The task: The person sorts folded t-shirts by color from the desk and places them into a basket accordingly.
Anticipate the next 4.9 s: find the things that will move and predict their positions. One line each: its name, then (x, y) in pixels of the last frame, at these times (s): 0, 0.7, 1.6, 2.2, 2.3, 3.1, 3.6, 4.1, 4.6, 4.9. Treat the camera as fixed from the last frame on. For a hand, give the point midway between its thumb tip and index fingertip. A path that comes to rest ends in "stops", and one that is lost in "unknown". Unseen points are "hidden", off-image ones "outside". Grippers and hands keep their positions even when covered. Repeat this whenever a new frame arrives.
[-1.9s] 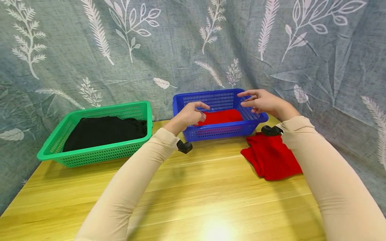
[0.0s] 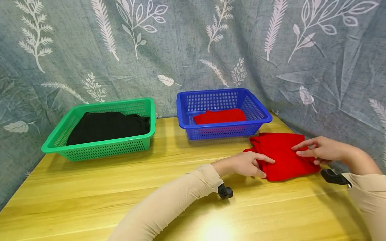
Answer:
folded red t-shirt: (282, 156) (274, 157) (247, 162) (218, 167) (215, 167) (211, 169) stops
left hand: (271, 167) (263, 170) (231, 173) (203, 178) (199, 178) (192, 163) (198, 163) (203, 164) (206, 165) (206, 166)
right hand: (295, 151) (287, 154) (258, 159) (235, 167) (233, 168) (242, 163) (231, 164) (225, 167) stops

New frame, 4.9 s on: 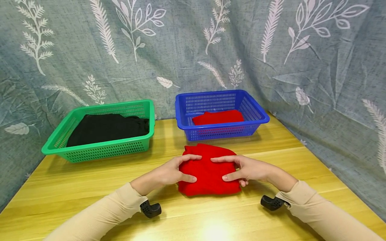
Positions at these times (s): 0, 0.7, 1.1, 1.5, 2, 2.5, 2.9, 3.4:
folded red t-shirt: (209, 170) (208, 170) (210, 166) (212, 160) (215, 148) (217, 131) (220, 119) (220, 108)
left hand: (204, 166) (203, 166) (204, 162) (206, 156) (208, 145) (208, 128) (210, 114) (210, 104)
right hand: (221, 168) (222, 169) (224, 165) (228, 159) (232, 148) (235, 129) (238, 115) (236, 104)

